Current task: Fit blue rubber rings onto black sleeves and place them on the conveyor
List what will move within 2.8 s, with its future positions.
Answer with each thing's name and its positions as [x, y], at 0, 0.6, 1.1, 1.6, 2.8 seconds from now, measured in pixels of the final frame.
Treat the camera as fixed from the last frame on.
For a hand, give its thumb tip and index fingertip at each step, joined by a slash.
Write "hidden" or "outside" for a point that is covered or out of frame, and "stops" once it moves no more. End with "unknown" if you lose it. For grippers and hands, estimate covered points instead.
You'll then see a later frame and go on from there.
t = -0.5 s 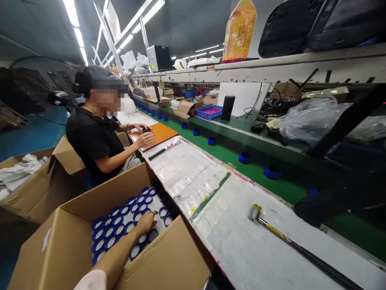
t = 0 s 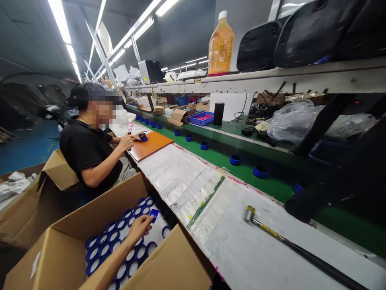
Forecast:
blue rubber ring: [154, 215] outside outside outside hidden
left hand: [157, 213]/[152, 222] [263, 289]/[259, 272] outside outside unknown

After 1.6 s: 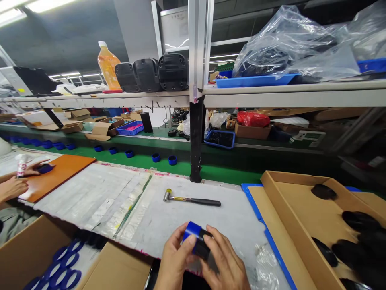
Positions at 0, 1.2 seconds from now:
right hand: [209, 253]/[204, 238] [183, 204]/[186, 190]

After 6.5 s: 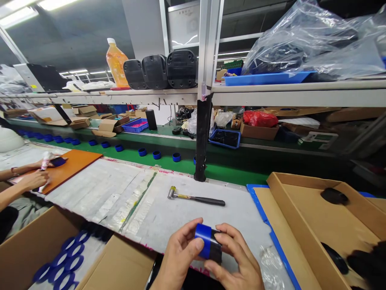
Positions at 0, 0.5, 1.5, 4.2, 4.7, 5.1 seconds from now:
blue rubber ring: [203, 241] [203, 232] [205, 232] hidden hidden hidden
black sleeve: [215, 246] [204, 235] [205, 231] hidden hidden hidden
blue rubber ring: hidden hidden hidden outside [57, 262] [149, 236]
left hand: [201, 237]/[201, 220] [214, 236]/[194, 208] [175, 232]/[175, 217] [81, 283]/[76, 286] [54, 259]/[58, 268] [138, 235]/[145, 235]
right hand: [209, 259]/[213, 239] [200, 204]/[200, 190] [202, 192]/[208, 178] unknown

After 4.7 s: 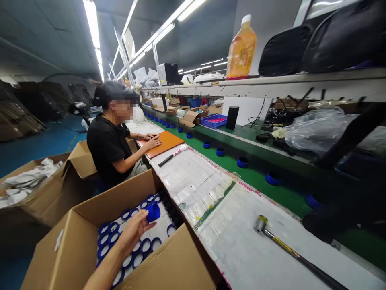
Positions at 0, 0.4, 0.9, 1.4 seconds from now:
blue rubber ring: [153, 212] [251, 276] outside outside
left hand: [152, 209]/[152, 216] [238, 264]/[241, 266] outside outside

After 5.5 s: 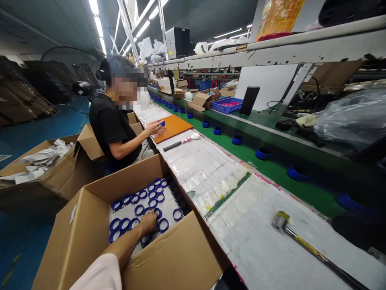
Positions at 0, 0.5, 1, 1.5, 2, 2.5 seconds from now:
blue rubber ring: hidden [165, 193] outside outside outside hidden
left hand: [159, 226]/[158, 219] [168, 190]/[166, 195] [308, 286]/[301, 262] outside outside outside

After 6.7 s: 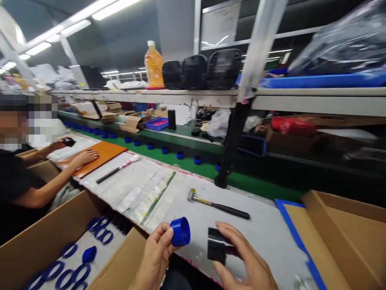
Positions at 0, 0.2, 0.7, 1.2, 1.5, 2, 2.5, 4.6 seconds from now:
blue rubber ring: [180, 232] [206, 240] [216, 242] [226, 238] [227, 239] [229, 239] stops
black sleeve: hidden [224, 244] [235, 251] [238, 250] [223, 242] [227, 240] [231, 238] [231, 238]
left hand: [171, 229]/[173, 235] [204, 234]/[201, 234] [220, 235]/[214, 225] [235, 241]/[223, 222] [236, 247]/[215, 211] [223, 238]/[228, 221] [198, 224]/[199, 214] unknown

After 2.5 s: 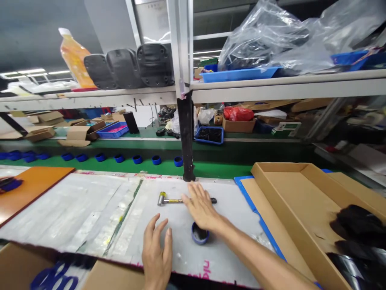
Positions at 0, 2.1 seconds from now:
right hand: [182, 195]/[188, 182] [198, 163]/[203, 154]

